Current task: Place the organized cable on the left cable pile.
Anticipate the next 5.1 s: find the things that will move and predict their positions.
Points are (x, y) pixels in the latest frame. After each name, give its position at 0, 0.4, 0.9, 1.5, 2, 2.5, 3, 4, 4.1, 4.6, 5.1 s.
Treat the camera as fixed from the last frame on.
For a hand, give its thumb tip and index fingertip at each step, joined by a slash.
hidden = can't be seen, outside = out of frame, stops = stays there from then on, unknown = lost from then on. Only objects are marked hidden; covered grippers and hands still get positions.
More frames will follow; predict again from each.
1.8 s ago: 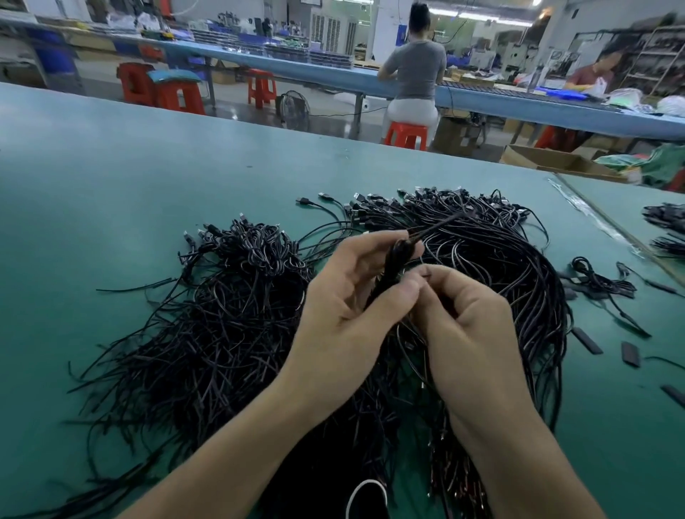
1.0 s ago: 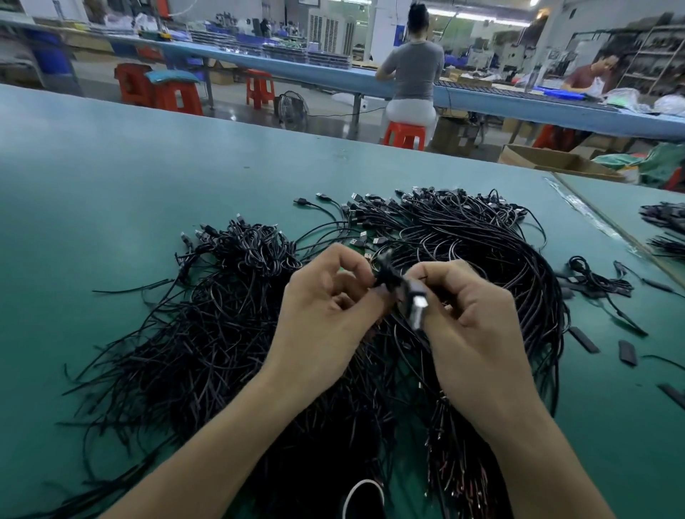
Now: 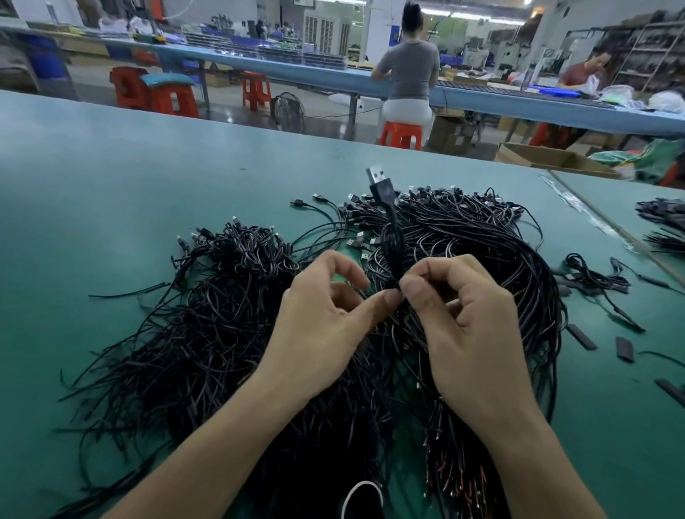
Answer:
black USB cable: (394, 248) (373, 281) (410, 266) (317, 256) (263, 252) (256, 248) hidden hidden hidden hidden hidden
black USB cable: hidden hidden hidden hidden hidden (398, 305) (364, 277) (360, 308) (373, 293) (394, 250) (358, 279)
left hand: (405, 291)/(367, 285) (337, 240)/(371, 249) (414, 311)/(379, 278) (319, 273)/(312, 275) (281, 267)/(264, 254) (359, 313)/(357, 281) (331, 249)/(313, 276) (373, 321)/(349, 321) (393, 304)/(366, 314) (355, 252)/(322, 291) (356, 243)/(327, 319)
right hand: (403, 279)/(393, 283) (380, 295)/(371, 295) (408, 280)/(399, 284) (418, 303)/(415, 292) (435, 320)/(447, 291) (408, 310)/(401, 321) (423, 289)/(417, 300) (364, 314)/(356, 318) (391, 294)/(382, 304) (466, 271)/(449, 277) (446, 281)/(439, 299)

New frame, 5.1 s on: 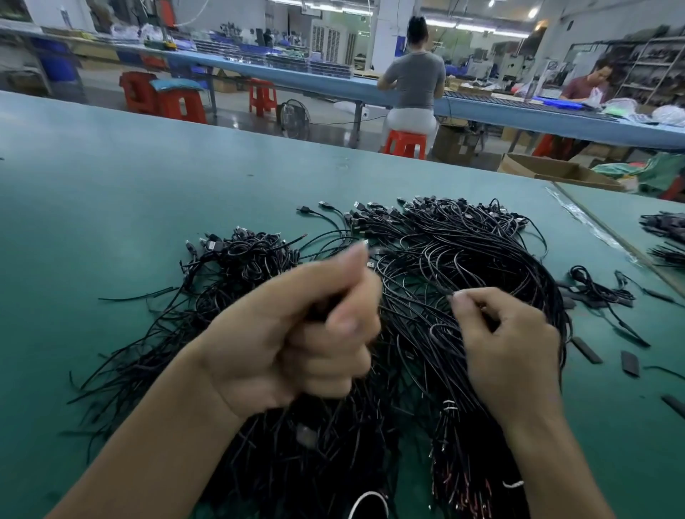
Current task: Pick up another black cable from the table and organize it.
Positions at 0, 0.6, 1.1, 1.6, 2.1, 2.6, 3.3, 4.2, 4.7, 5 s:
black USB cable: (369, 289) (331, 321) (328, 322) (369, 338) (340, 301) (361, 288) (382, 333) (385, 359) (312, 274) (331, 276)
left hand: (371, 255)/(345, 329) (314, 236)/(353, 242) (300, 245)/(331, 243) (408, 274)/(372, 370) (346, 245)/(379, 261) (377, 246)/(343, 321) (396, 288)/(377, 380) (409, 281)/(433, 337) (302, 229)/(324, 298) (334, 235)/(343, 302)
right hand: (453, 292)/(446, 309) (401, 330)/(396, 353) (376, 360)/(375, 378) (409, 306)/(410, 311) (377, 321)/(368, 353) (411, 288)/(403, 303) (392, 324)/(398, 329) (392, 301)/(405, 305) (342, 380)/(363, 389) (364, 362)/(368, 373)

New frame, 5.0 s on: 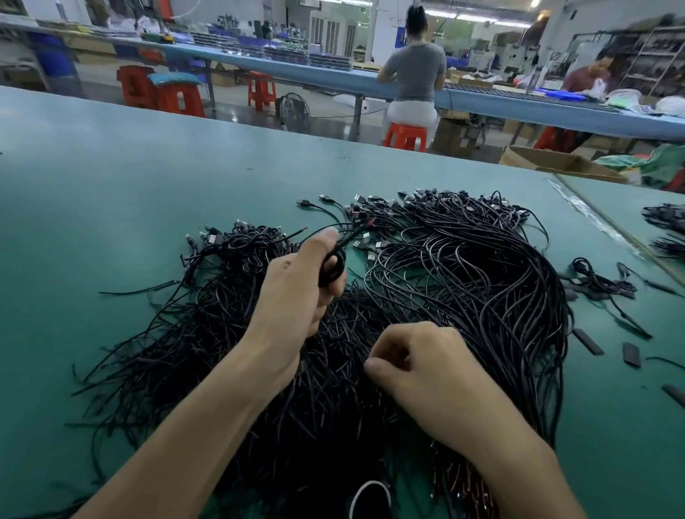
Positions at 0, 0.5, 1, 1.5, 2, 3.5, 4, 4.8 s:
black USB cable: (332, 268) (383, 300) (356, 272) (356, 340) (377, 343) (407, 252) (387, 289) (388, 284)
left hand: (334, 226)/(344, 293) (384, 251)/(418, 270) (333, 223)/(382, 276) (376, 257)/(354, 323) (422, 414)/(431, 370) (414, 291)/(385, 265) (358, 263)/(393, 259) (359, 260)/(382, 255)
right hand: (365, 354)/(370, 364) (384, 306)/(363, 294) (366, 311)/(350, 303) (370, 310)/(363, 311) (372, 326)/(355, 306) (413, 278)/(404, 295) (394, 292)/(385, 299) (391, 298)/(386, 306)

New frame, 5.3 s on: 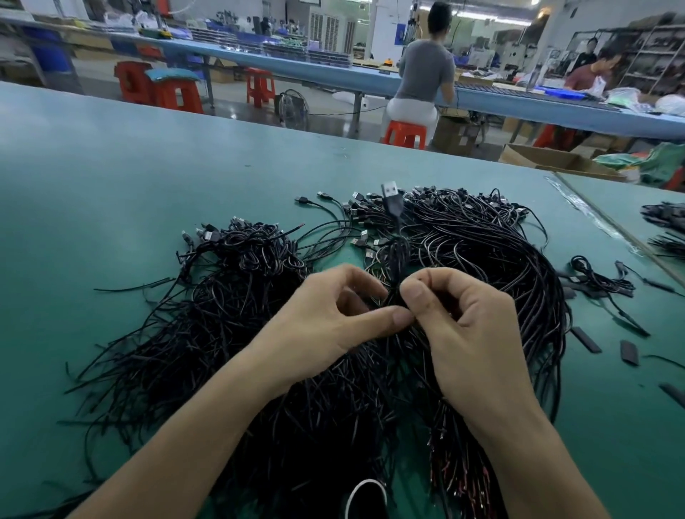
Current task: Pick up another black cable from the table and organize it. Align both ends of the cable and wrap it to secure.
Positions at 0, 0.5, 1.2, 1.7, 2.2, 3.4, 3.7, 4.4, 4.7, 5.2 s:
black USB cable: (396, 265) (283, 248) (267, 227) stops
black USB cable: hidden hidden (352, 321) (358, 269) (384, 304) (356, 284) (329, 316) (331, 290) (384, 329) (347, 293)
left hand: (418, 317)/(389, 300) (296, 258)/(296, 272) (373, 331)/(402, 308) (284, 202)/(248, 241) (362, 307)/(324, 330) (365, 214)/(365, 269) (330, 223)/(371, 245) (317, 207)/(375, 216) (404, 286)/(398, 374) (343, 224)/(386, 220)
right hand: (404, 282)/(398, 296) (421, 307)/(419, 292) (359, 322)/(348, 329) (469, 303)/(480, 326) (405, 316)/(404, 333) (373, 302)/(372, 330) (348, 333)/(342, 347) (355, 316)/(347, 357) (383, 316)/(394, 324) (356, 327)/(343, 342)

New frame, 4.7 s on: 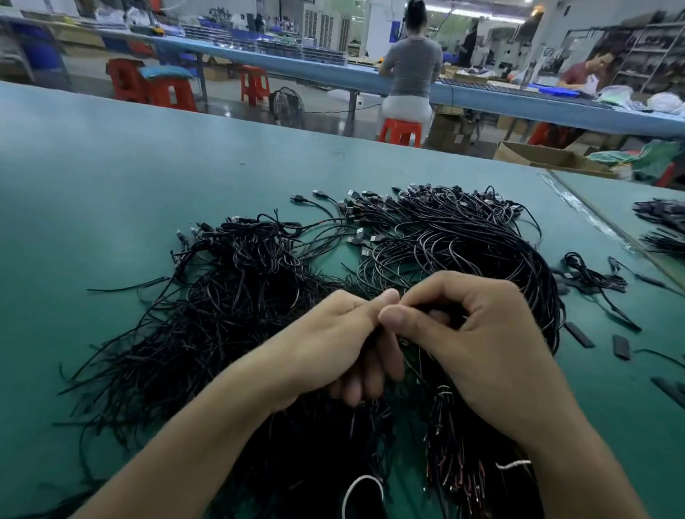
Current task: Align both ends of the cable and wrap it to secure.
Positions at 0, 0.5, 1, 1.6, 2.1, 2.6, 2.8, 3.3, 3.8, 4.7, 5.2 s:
black USB cable: (380, 326) (342, 291) (368, 332) (370, 356) (332, 279) (310, 264) (323, 270) (368, 299) (360, 284) (364, 326) (374, 358)
left hand: (399, 283)/(394, 371) (338, 222)/(381, 218) (405, 272)/(372, 360) (400, 284)/(381, 340) (339, 238)/(347, 304) (293, 212)/(317, 293) (320, 229)/(330, 300) (391, 259)/(337, 280) (350, 228)/(390, 283) (384, 246)/(369, 336) (415, 413)/(400, 395)
right hand: (378, 313)/(389, 321) (352, 324)/(339, 339) (373, 321)/(395, 324) (380, 300)/(397, 308) (410, 277)/(410, 299) (343, 376)/(353, 377) (357, 365)/(359, 367) (408, 265)/(407, 264) (356, 310)/(340, 302) (368, 305)/(360, 311) (366, 335)/(361, 328)

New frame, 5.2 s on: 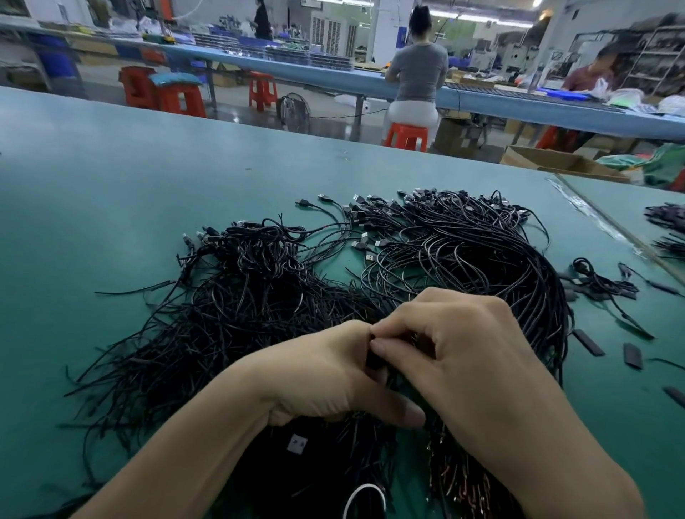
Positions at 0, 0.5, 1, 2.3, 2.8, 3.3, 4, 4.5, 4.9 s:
black USB cable: (377, 364) (371, 316) (354, 308) (385, 277) (374, 313) (401, 261) (370, 305) (404, 293) (281, 240)
left hand: (418, 420)/(402, 402) (388, 319)/(406, 306) (376, 248)/(370, 302) (398, 295)/(375, 269) (376, 270)/(393, 264) (373, 278)/(398, 304) (380, 262)/(377, 250) (413, 312)/(405, 291) (288, 254)/(277, 244)
right hand: (369, 340)/(364, 334) (398, 290)/(393, 305) (356, 296)/(340, 318) (398, 281)/(385, 305) (388, 300)/(371, 302) (403, 285)/(390, 296) (378, 307)/(357, 285) (416, 285)/(406, 301) (430, 324)/(432, 303)

